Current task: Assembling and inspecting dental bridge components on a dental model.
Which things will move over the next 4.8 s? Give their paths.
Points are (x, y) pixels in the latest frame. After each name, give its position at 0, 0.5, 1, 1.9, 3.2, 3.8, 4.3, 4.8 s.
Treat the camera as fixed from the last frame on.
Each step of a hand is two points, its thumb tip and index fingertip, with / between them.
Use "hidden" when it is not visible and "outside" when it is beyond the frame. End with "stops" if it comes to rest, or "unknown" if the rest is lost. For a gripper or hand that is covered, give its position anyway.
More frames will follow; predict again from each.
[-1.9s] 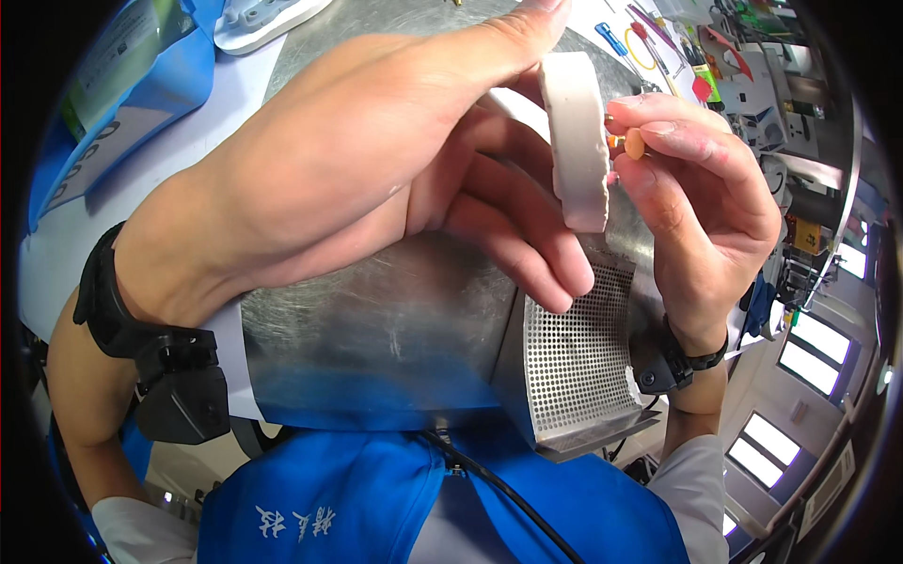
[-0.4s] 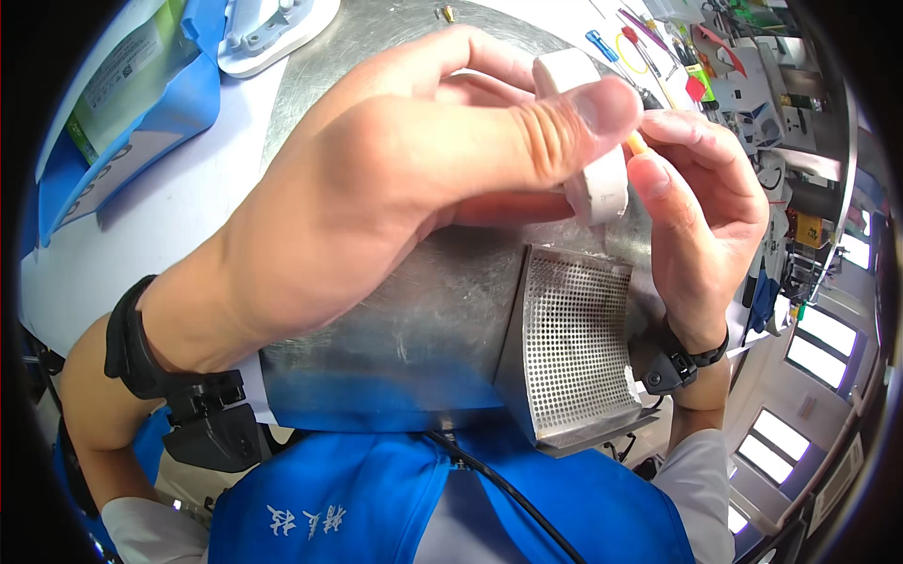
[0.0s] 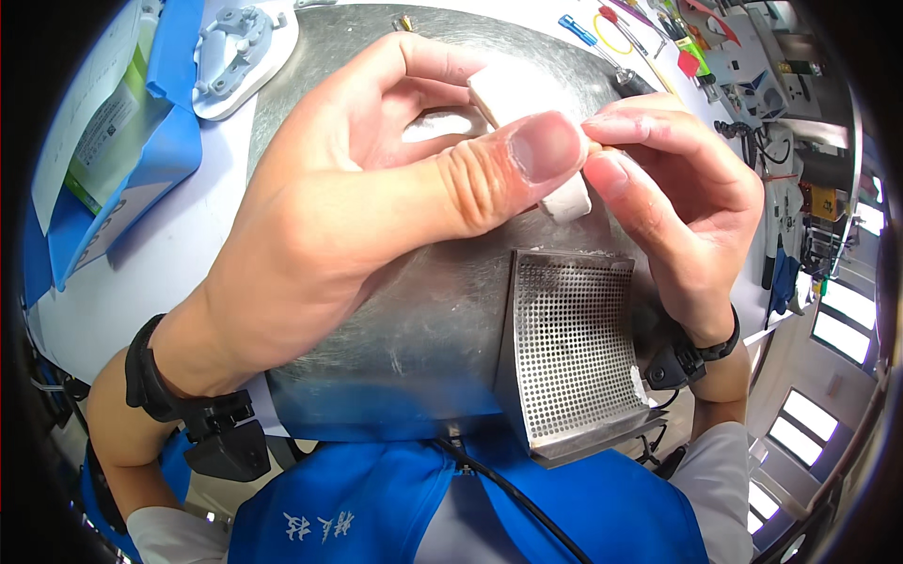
white plaster dental model: (532, 124) (528, 122) (510, 121) (511, 125) (524, 121) (525, 142) (504, 153) (497, 131)
small yellowish dental bridge: (594, 147) (583, 156) (539, 104) (520, 83) (520, 83) (520, 83) (554, 111) (606, 96)
black rotary handpiece: (634, 86) (634, 86) (671, 129) (559, 110) (576, 102) (642, 114) (631, 93) (631, 93)
left hand: (560, 116)/(521, 94) (565, 147)/(517, 69) (492, 176)/(545, 48) (504, 149)/(464, 108) (491, 134)/(458, 63) (517, 153)/(512, 39) (527, 169)/(508, 49) (563, 126)/(532, 37)
right hand: (599, 181)/(595, 132) (611, 181)/(590, 137) (683, 165)/(695, 134) (591, 151)/(556, 51) (593, 143)/(557, 50) (652, 139)/(648, 73) (574, 131)/(565, 89) (633, 108)/(582, 95)

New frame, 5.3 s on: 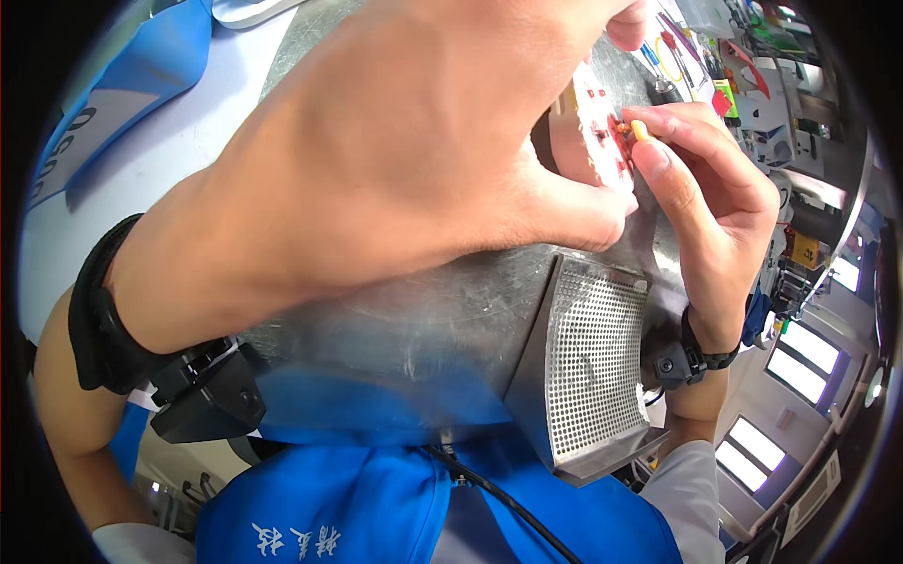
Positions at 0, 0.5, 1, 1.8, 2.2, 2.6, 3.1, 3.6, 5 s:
white plaster dental model: (593, 130) (596, 135) (588, 133) (689, 115) (811, 212) (771, 269) (772, 302) (769, 324) (564, 202)
small yellowish dental bridge: (638, 131) (633, 139) (618, 131) (747, 54) hidden (800, 183) (819, 211) (852, 232) hidden
left hand: (558, 67)/(526, 35) outside/(507, 28) (593, 7)/(587, 71) unknown
right hand: (642, 163)/(636, 119) (653, 163)/(643, 120) (643, 156)/(622, 112) (715, 196)/(828, 183) unknown

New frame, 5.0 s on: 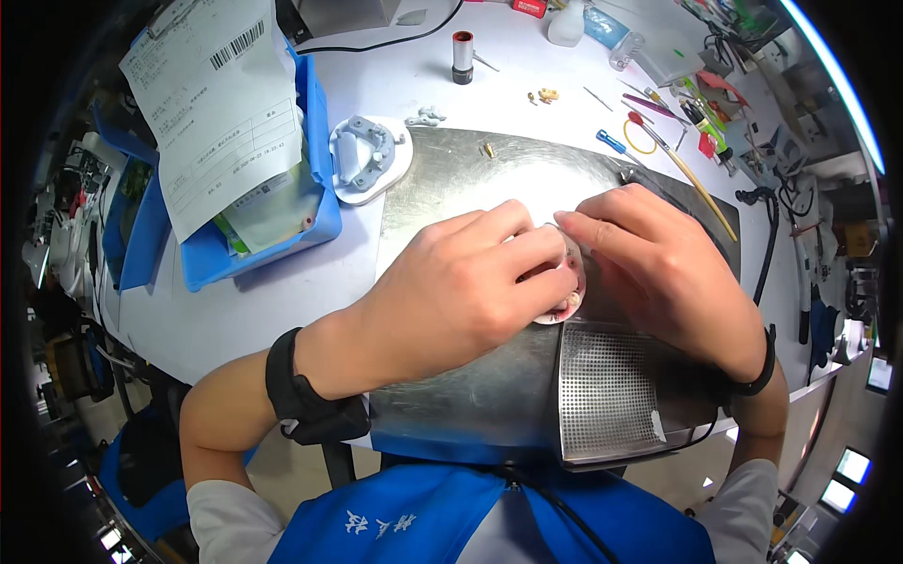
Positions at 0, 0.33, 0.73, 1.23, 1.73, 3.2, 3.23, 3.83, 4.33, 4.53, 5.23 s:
black rotary handpiece: (643, 183) (678, 208) (676, 207) (672, 206) stops
small blue screwdriver: (612, 142) (612, 142) (612, 142) (631, 207) (623, 263) (610, 268) (610, 267) (630, 244) (617, 248) hidden hidden
left hand: (538, 299)/(564, 268) (546, 285)/(561, 271) (488, 197)/(489, 175) (551, 297)/(560, 263) (558, 296)/(569, 262) (567, 288)/(571, 252) (565, 292)/(572, 250) (571, 294)/(574, 238) (569, 294)/(574, 239) (569, 295)/(574, 237) (572, 283)/(584, 199)
right hand: (610, 253)/(583, 213) (680, 221)/(683, 188) (668, 171)/(669, 155) (619, 222)/(609, 179) (615, 273)/(606, 244) (597, 277)/(620, 259) (599, 277)/(621, 259) (613, 261)/(638, 244) (602, 276)/(616, 238) (622, 265)/(628, 235) (592, 268)/(608, 260)

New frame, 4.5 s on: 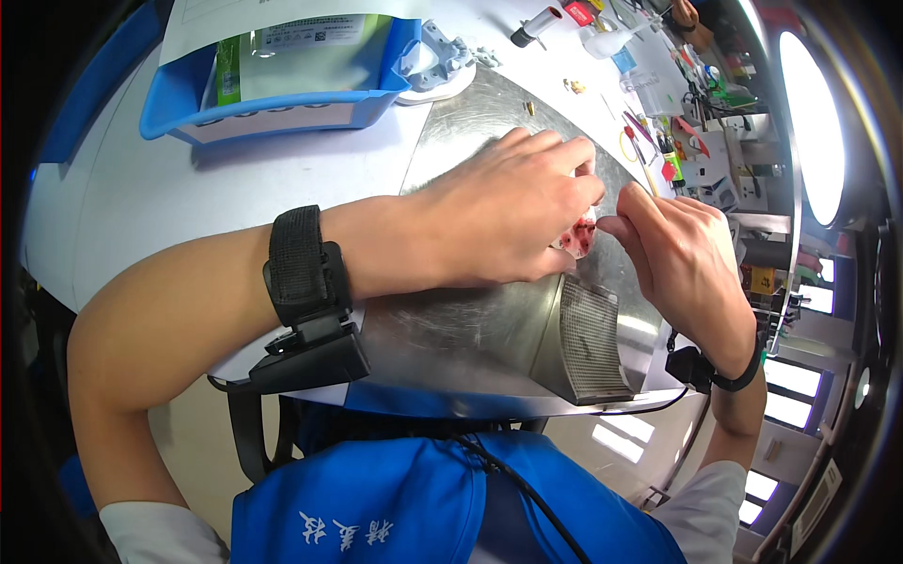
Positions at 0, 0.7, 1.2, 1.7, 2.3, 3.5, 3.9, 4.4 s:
white plaster dental model: (577, 235) (571, 243) (574, 238) (578, 234) (563, 217) stops
small blue screwdriver: hidden hidden hidden hidden (631, 175) (720, 160) stops
tiny gold metal abutment: hidden hidden hidden hidden hidden (537, 95) (548, 81) (608, 108)
left hand: (565, 254)/(584, 205) (573, 243)/(613, 175) (566, 238)/(611, 170) (574, 237)/(615, 166) (581, 166)/(574, 161) (535, 86)/(532, 99) (538, 81)/(533, 91) (601, 103)/(593, 108)
right hand: (615, 237)/(630, 215) (595, 233)/(608, 230) (595, 230)/(605, 228) (604, 227)/(617, 224) (598, 169)/(588, 175) (804, 269)/(783, 308) (593, 150)/(584, 135) (736, 297)/(750, 274)

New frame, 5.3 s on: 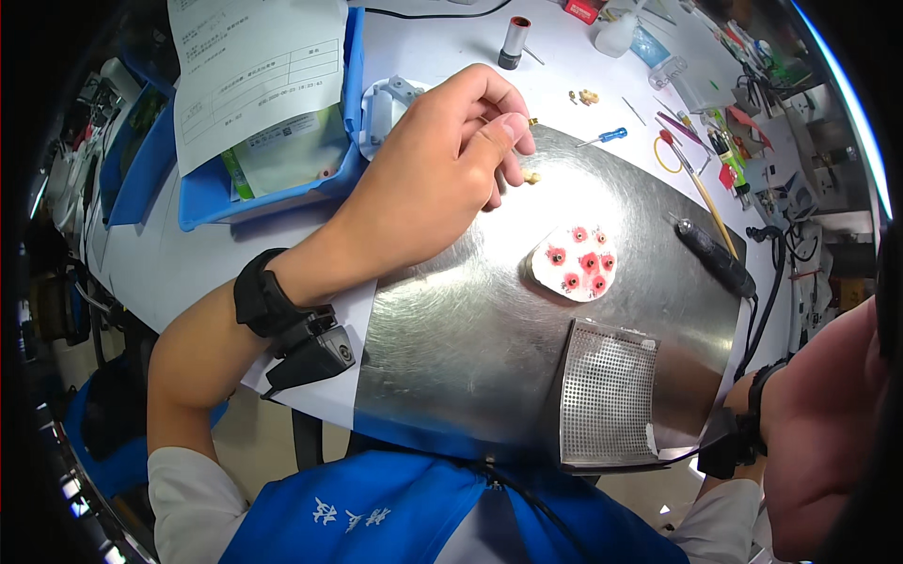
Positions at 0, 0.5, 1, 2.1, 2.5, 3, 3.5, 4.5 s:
small yellowish dental bridge: (532, 178) (532, 178) (599, 127) (590, 126) (596, 132) (609, 137) stops
tiny gold metal abutment: (533, 121) (532, 119) (555, 139) (560, 136) (562, 138) (565, 140) hidden hidden
left hand: (521, 124)/(527, 130) (516, 122)/(522, 131) (542, 142)/(552, 156) (545, 132)/(567, 166) (549, 133)/(561, 166) (554, 136)/(565, 169) (553, 137)/(569, 173) (510, 132)/(517, 187)
right hand: (806, 351)/(823, 220) (609, 194)/(595, 156) (601, 131)/(581, 129) (597, 135)/(586, 129) (603, 143)/(587, 132) (599, 166)/(588, 113) (597, 165)/(585, 110) (596, 155)/(578, 115)

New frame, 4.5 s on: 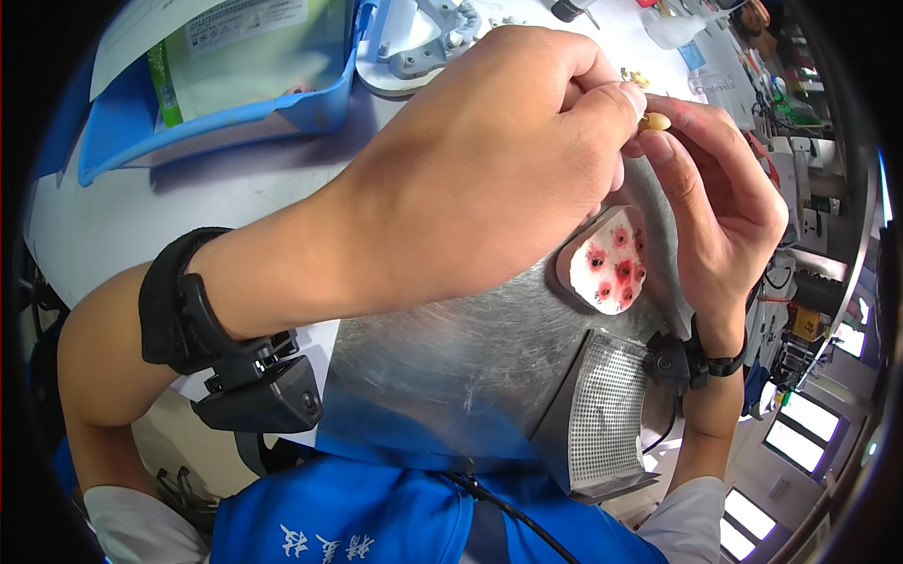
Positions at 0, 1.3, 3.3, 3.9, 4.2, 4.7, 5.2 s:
small yellowish dental bridge: (655, 123) (661, 119) (674, 118) (681, 116) (677, 115) (673, 127) (674, 136)
left hand: (639, 100)/(592, 168) (633, 132)/(605, 146) (645, 127)/(625, 175) (643, 122)/(624, 184) (646, 105)/(631, 175) (658, 110)/(643, 188) (686, 121)/(672, 190)
right hand: (656, 149)/(653, 98) (664, 151)/(654, 102) (680, 154)/(667, 98) (713, 140)/(673, 101) (706, 138)/(672, 92) (706, 137)/(674, 104) (705, 131)/(663, 102)

